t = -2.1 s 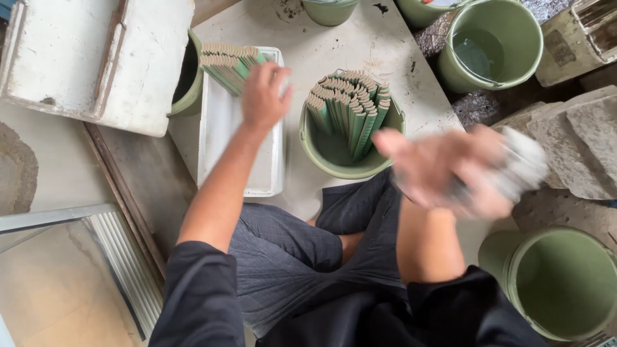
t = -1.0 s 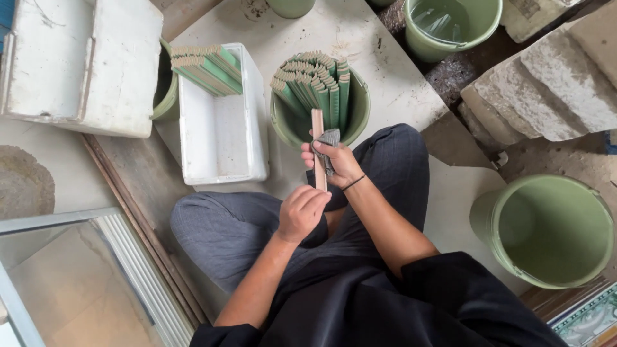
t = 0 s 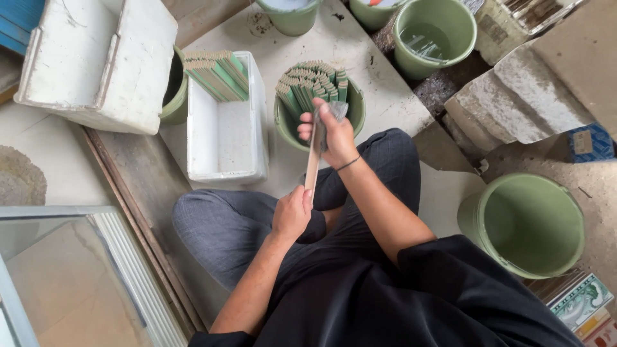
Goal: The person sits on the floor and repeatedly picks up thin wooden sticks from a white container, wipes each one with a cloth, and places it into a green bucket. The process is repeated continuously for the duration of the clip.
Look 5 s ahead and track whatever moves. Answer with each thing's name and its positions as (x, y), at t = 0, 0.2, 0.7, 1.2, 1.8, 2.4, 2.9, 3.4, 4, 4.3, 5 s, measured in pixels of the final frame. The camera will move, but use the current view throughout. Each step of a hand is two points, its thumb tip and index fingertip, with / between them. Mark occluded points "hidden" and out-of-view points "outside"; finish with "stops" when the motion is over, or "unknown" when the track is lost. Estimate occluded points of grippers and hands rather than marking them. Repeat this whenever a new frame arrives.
gray cloth: (334, 115) (317, 142) (310, 171) (363, 109) (345, 125) (306, 184) (304, 174) (302, 173) (302, 174) (311, 160) (326, 153)
green and tan strip: (313, 158) (307, 147) (275, 154) (324, 153) (325, 157) (284, 163) (206, 99) (229, 82) (232, 82) hidden hidden
left hand: (313, 190)/(307, 202) (311, 182)/(308, 188) (265, 131)/(271, 138) (301, 181)/(300, 169) (317, 184)/(324, 192) (288, 152)/(261, 132) (198, 89)/(173, 68) (242, 83)/(231, 79) (233, 75)/(224, 67) (247, 74)/(242, 65) (303, 126)/(301, 123)
right hand: (321, 108)/(310, 106) (301, 141)/(297, 131) (295, 182)/(292, 182) (346, 103)/(345, 93) (337, 117)/(319, 118) (300, 187)/(301, 182) (305, 185)/(292, 166) (296, 181)/(290, 166) (297, 181)/(290, 167) (299, 163)/(295, 158) (316, 147)/(309, 147)

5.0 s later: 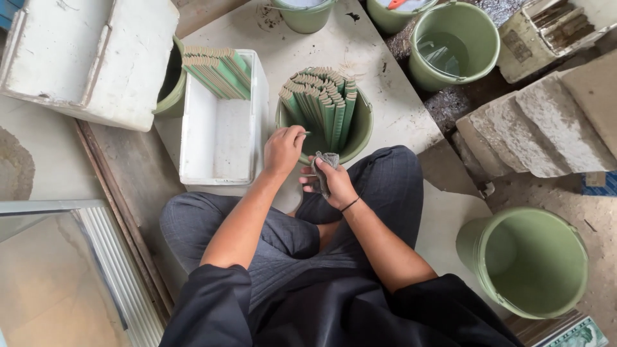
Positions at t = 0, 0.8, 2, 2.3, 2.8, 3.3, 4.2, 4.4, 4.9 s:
gray cloth: (326, 166) (324, 160) (307, 178) (294, 203) (291, 196) (299, 179) stops
green and tan strip: (306, 135) (318, 161) (298, 184) (256, 168) (240, 172) (215, 78) (235, 79) (237, 81) hidden
left hand: (304, 135)/(303, 132) (313, 195)/(311, 204) (282, 167)/(291, 161) (233, 129)/(256, 136) (214, 149)/(208, 131) (206, 67)/(192, 45) (243, 74)/(215, 52) (244, 72)/(223, 61) (287, 104)/(286, 92)
right hand: (316, 159)/(309, 158) (314, 151)/(309, 146) (291, 178)/(291, 188) (275, 209)/(281, 215) (277, 198)/(289, 211) (283, 182)/(297, 194) (281, 182)/(294, 191) stops

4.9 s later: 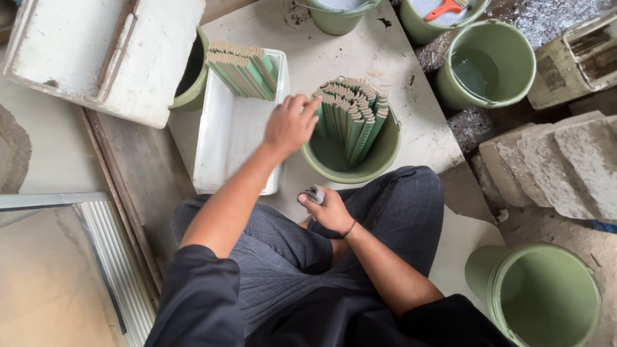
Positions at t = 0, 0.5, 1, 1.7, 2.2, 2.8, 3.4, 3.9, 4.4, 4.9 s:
gray cloth: (314, 195) (342, 182) (341, 190) (375, 169) (378, 156) (353, 179) (327, 213) (329, 197) (323, 197) (323, 195)
green and tan strip: hidden (326, 147) (329, 182) (352, 194) (347, 196) (343, 184) (291, 184) (264, 154) (261, 81) (271, 75)
left hand: (314, 114)/(314, 102) (325, 151)/(323, 145) (334, 199)/(341, 195) (336, 221)/(339, 226) (331, 229)/(330, 222) (334, 219)/(328, 218) (273, 156)/(284, 164) (253, 142)/(259, 154) (255, 79)/(258, 71) (255, 72)/(264, 60)
right hand: (298, 196)/(309, 209) (325, 177)/(323, 194) (343, 170)/(326, 180) (363, 160)/(362, 146) (383, 138)/(364, 150) (346, 166)/(332, 182) (311, 216)/(319, 224) (319, 197)/(321, 179) (313, 198)/(312, 188) (312, 197)/(312, 188)

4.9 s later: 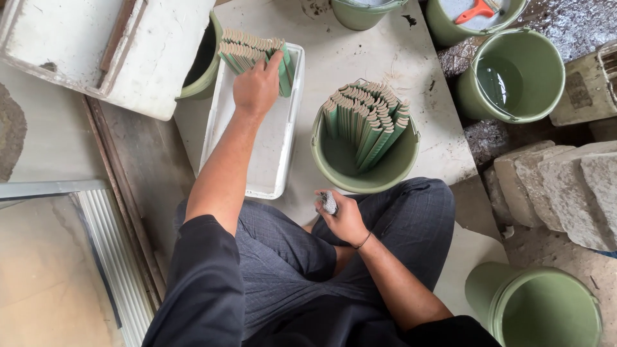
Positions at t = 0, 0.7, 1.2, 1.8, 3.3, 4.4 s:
gray cloth: (328, 202) (328, 203) (328, 202) (327, 202) (353, 195) (384, 170)
green and tan strip: hidden hidden hidden hidden (340, 173) (349, 214)
left hand: (266, 67)/(277, 55) (260, 68)/(275, 63) (251, 65)/(264, 62) (261, 65)/(262, 71) (341, 182)/(349, 179) (331, 244)/(325, 258)
right hand: (317, 204)/(317, 194) (316, 204)/(316, 194) (316, 205)/(316, 194) (315, 204)/(315, 194) (362, 177)/(341, 175) (380, 161)/(369, 154)

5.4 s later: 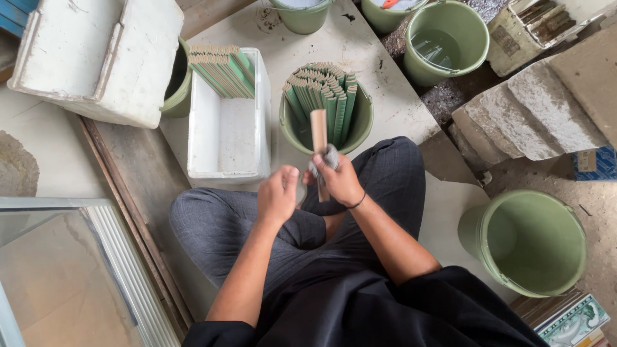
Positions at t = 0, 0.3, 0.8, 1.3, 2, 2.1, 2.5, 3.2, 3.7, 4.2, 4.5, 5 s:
gray cloth: (327, 159) (307, 188) (340, 161) (337, 167) (316, 179) (320, 174) (310, 173) (307, 173) (309, 172) (308, 172) (307, 171) (316, 164)
green and tan strip: (320, 154) (265, 163) (301, 166) (322, 165) (273, 157) (273, 153) (213, 74) (242, 79) hidden hidden hidden hidden
left hand: (299, 169)/(298, 177) (262, 142)/(274, 153) (270, 170)/(284, 164) (323, 174)/(320, 158) (244, 140)/(250, 146) (240, 139)/(242, 135) (200, 66)/(197, 50) (240, 69)/(237, 70) (227, 73)/(233, 76) (243, 72)/(250, 69) (297, 111)/(295, 90) (302, 131)/(307, 117)
right hand: (304, 160)/(303, 168) (293, 191)/(296, 197) (345, 147)/(330, 136) (321, 165)/(323, 177) (317, 177)/(309, 161) (315, 172)/(309, 153) (299, 180)/(296, 171) (296, 178)/(293, 171) (297, 178)/(295, 170) (297, 177)/(294, 170) (297, 176)/(294, 167) (302, 169)/(299, 164)

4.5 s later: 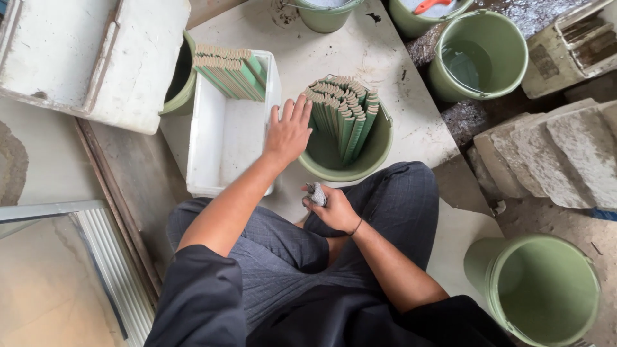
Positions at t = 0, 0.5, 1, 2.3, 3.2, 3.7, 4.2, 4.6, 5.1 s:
gray cloth: (316, 195) (327, 188) (355, 177) (377, 157) (370, 171) (325, 214) (308, 223) (314, 205) (310, 203)
green and tan strip: hidden hidden (316, 167) (347, 197) (341, 202) (315, 212) (276, 202) (186, 122) (208, 92)
left hand: (310, 127)/(311, 105) (314, 147)/(321, 134) (318, 165)/(323, 157) (331, 227)/(333, 219) (325, 227)/(328, 218) (305, 209)/(311, 198) (280, 195)/(263, 179) (180, 117)/(166, 93) (204, 86)/(197, 75)
right hand: (305, 200)/(303, 190) (312, 193)/(308, 185) (347, 174)/(341, 166) (365, 152)/(361, 140) (382, 158)/(348, 170) (309, 214)/(316, 223) (297, 230)/(300, 222) (304, 209)/(303, 206) (301, 206)/(300, 203)

